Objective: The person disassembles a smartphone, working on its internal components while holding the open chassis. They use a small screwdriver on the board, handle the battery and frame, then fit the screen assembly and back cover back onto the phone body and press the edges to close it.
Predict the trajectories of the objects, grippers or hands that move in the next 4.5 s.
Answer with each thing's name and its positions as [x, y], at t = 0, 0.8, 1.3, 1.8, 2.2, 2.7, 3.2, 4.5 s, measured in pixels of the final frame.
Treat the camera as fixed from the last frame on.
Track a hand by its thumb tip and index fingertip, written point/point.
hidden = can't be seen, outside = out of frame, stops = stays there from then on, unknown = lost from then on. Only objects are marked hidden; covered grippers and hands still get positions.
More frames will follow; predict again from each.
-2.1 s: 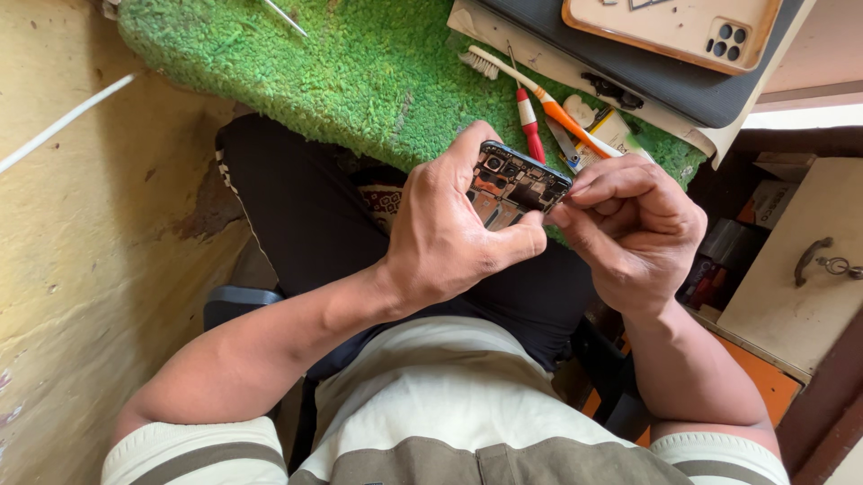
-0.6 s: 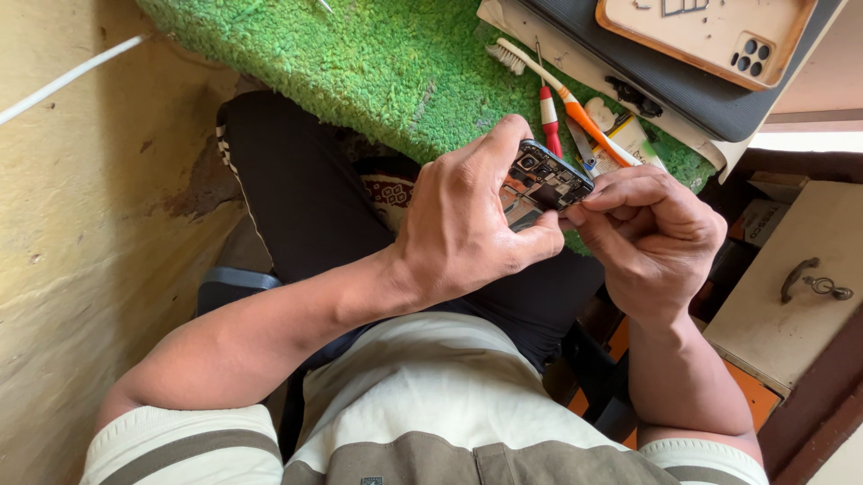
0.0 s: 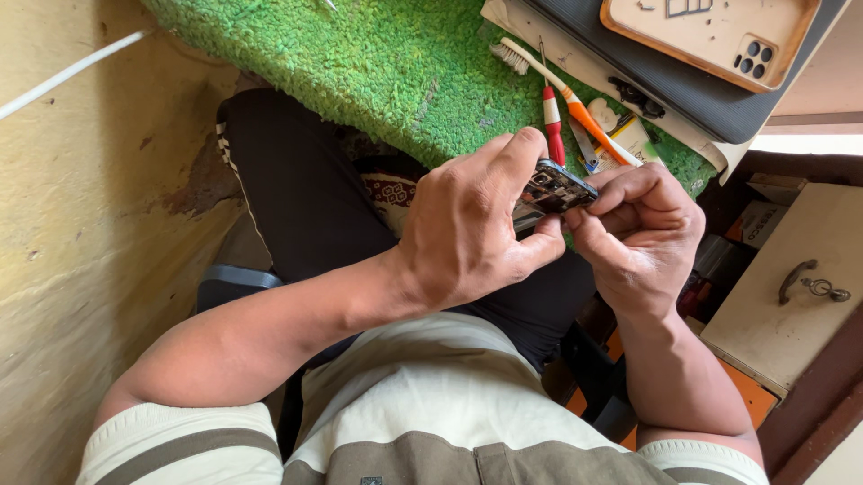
left hand: [557, 220]/[537, 147] [557, 222]/[531, 163] [556, 223]/[529, 165] [557, 224]/[532, 170] [554, 224]/[532, 170] [554, 223]/[529, 162] [556, 223]/[531, 170] [556, 223]/[535, 167]
right hand: [579, 212]/[605, 211] [576, 214]/[610, 202] [583, 212]/[594, 196] stops

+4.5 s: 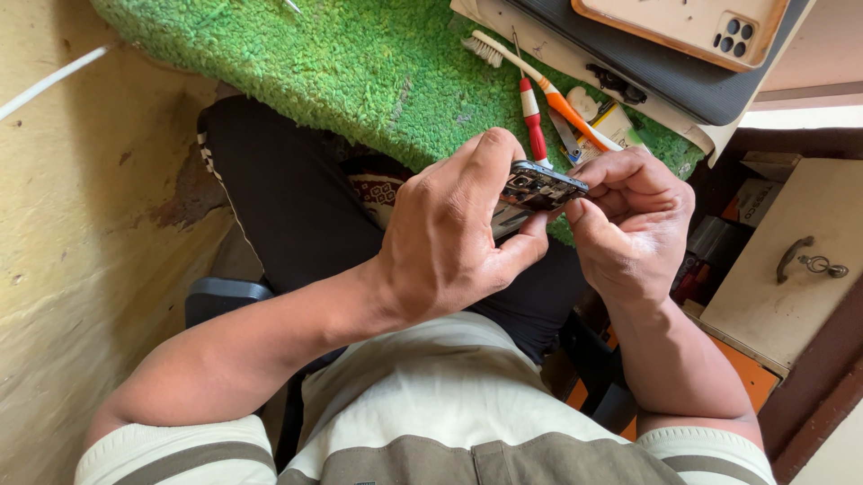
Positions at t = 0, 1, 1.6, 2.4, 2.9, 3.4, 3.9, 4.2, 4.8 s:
open smartphone chassis: [526, 202] [512, 216] [497, 153] [414, 115] [444, 127] [450, 126] [448, 126] [445, 124] [448, 133]
red and white screwdriver: [530, 105] [530, 105] [530, 105] [560, 113] outside [721, 18] [743, 16] [731, 159] [673, 196]
left hand: [542, 217]/[516, 162] [533, 198]/[528, 184] [492, 207]/[519, 118] [407, 169]/[432, 85] [426, 169]/[478, 113] [428, 176]/[481, 113] [449, 187]/[494, 131] [455, 183]/[496, 142] [447, 183]/[498, 162]
right hand: [575, 200]/[586, 190] [570, 184]/[566, 162] [591, 173]/[590, 136] [545, 146]/[565, 139] [826, 75]/[843, 65] [697, 32]/[704, 22] [703, 48]/[731, 37] [665, 156]/[690, 156] [601, 196]/[625, 196]

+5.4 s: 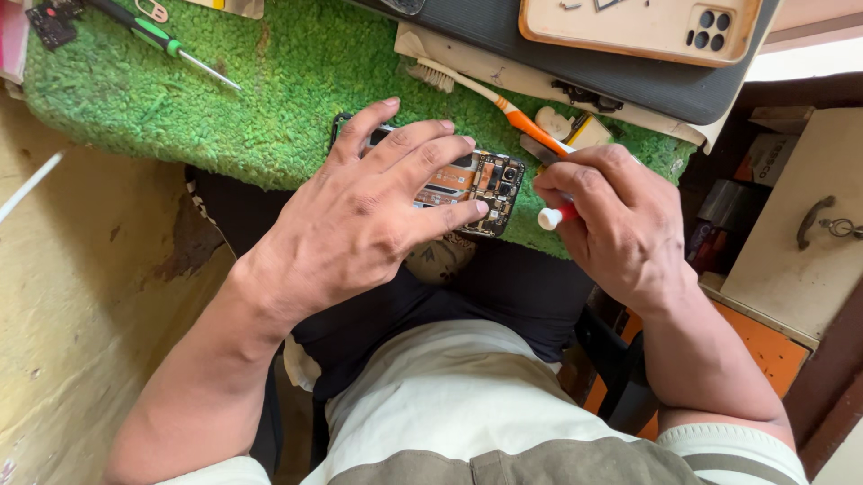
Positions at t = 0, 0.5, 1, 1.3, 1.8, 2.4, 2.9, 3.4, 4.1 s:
red and white screwdriver: [561, 213] [594, 213] [598, 211] [604, 212] stops
left hand: [427, 217]/[477, 207] [426, 214]/[474, 205] [427, 217]/[471, 201] [430, 218]/[475, 200] [428, 219]/[471, 200] [429, 220]/[472, 203] [431, 216]/[462, 193] [440, 235]/[444, 221] [440, 225]/[449, 212]
right hand: [557, 199]/[549, 178] [566, 188]/[576, 173] [572, 186]/[582, 175] [579, 183]/[586, 174] [577, 185]/[583, 177] [575, 184]/[584, 178] [578, 181]/[591, 177] [576, 184]/[588, 179] [575, 188]/[583, 181]

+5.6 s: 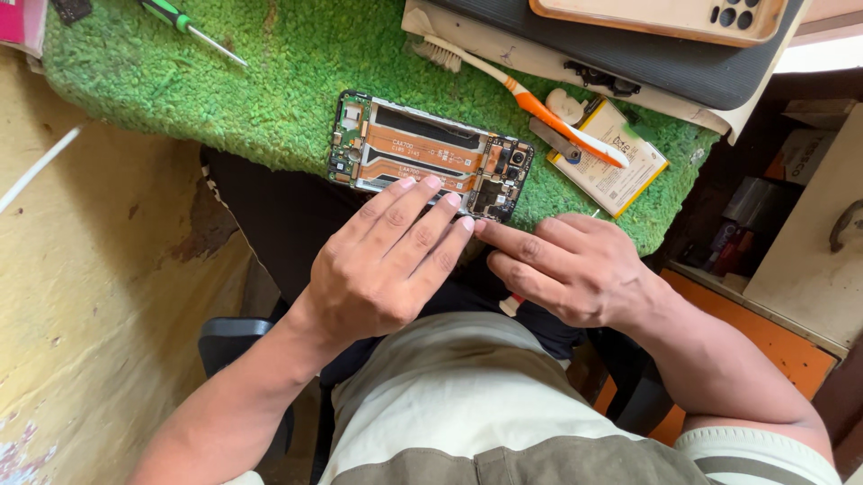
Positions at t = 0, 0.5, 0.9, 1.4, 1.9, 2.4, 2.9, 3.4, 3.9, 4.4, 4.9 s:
red and white screwdriver: [537, 278] [538, 276] [539, 276] [539, 277] [540, 277] [538, 280] [531, 293] [520, 303] [508, 305] [519, 303] [519, 305]
left hand: [443, 251]/[459, 213] [440, 250]/[460, 211] [439, 252]/[460, 211] [439, 232]/[445, 205] [460, 223]/[456, 213] [455, 230]/[462, 213] [442, 237]/[462, 202] [448, 231]/[458, 202] [449, 230]/[455, 203] [447, 228]/[458, 201] [457, 223]/[454, 199]
right hand: [508, 280]/[502, 259] [509, 269]/[503, 252] [503, 262]/[506, 252] [501, 262]/[506, 254] [503, 262]/[507, 253] [502, 262]/[506, 254] [500, 270]/[502, 256] [504, 278]/[498, 262] stops

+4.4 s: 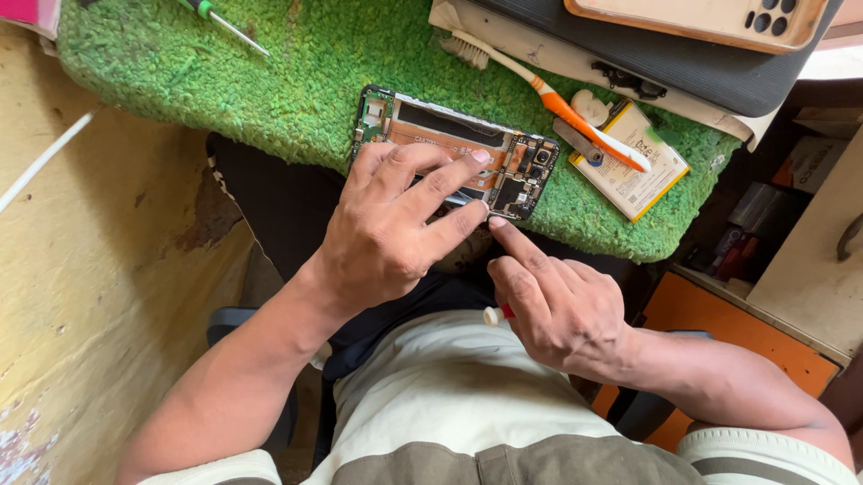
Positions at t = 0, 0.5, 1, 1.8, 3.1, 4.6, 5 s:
red and white screwdriver: [529, 303] [529, 305] [584, 280] [638, 212] [594, 220] [602, 211] [615, 210]
left hand: [461, 226]/[472, 200] [471, 222]/[469, 198] [478, 227]/[471, 196] [491, 226]/[500, 183] [487, 221]/[506, 186] [488, 228]/[509, 178] [487, 226]/[509, 176]
right hand: [508, 273]/[504, 259] [512, 278]/[506, 267] [557, 239]/[575, 225] [607, 164]/[624, 160] [578, 204]/[574, 183] [571, 192]/[577, 176] [573, 184]/[591, 174]

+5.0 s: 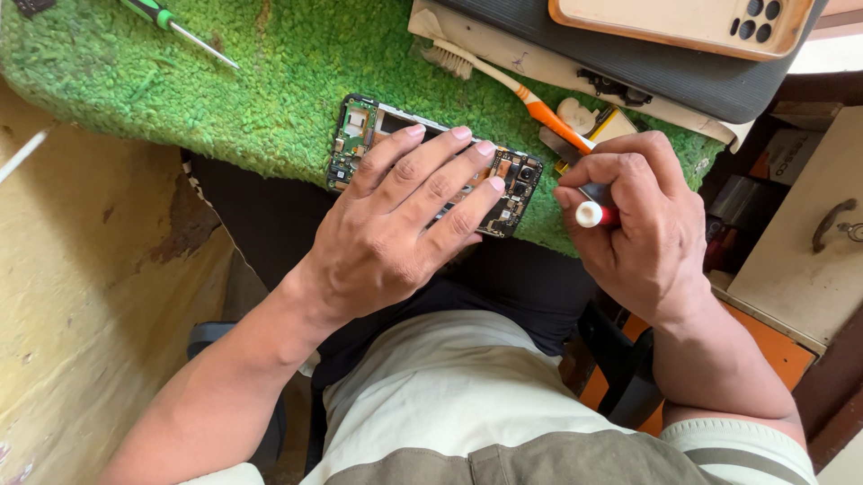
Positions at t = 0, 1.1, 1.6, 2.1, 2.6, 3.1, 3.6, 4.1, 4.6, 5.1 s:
red and white screwdriver: [601, 214] [572, 222] [573, 223] [663, 184] [648, 168] [614, 161] [616, 159] [618, 158] [616, 179] [585, 222]
left hand: [475, 233]/[495, 183] [482, 235]/[492, 188] [482, 232]/[494, 186] [475, 228]/[494, 196] [476, 239]/[509, 211] [481, 239]/[510, 209] [477, 237]/[510, 211] [475, 236]/[512, 210] [492, 239]/[514, 201] [491, 241]/[505, 198]
right hand: [559, 189]/[577, 179] [562, 210]/[544, 189] [563, 209]/[542, 191] [613, 195]/[647, 135] [654, 182]/[761, 99] [614, 174]/[679, 107] [617, 171]/[680, 103] [621, 169]/[683, 99] [614, 188]/[685, 136] [571, 223]/[608, 204]

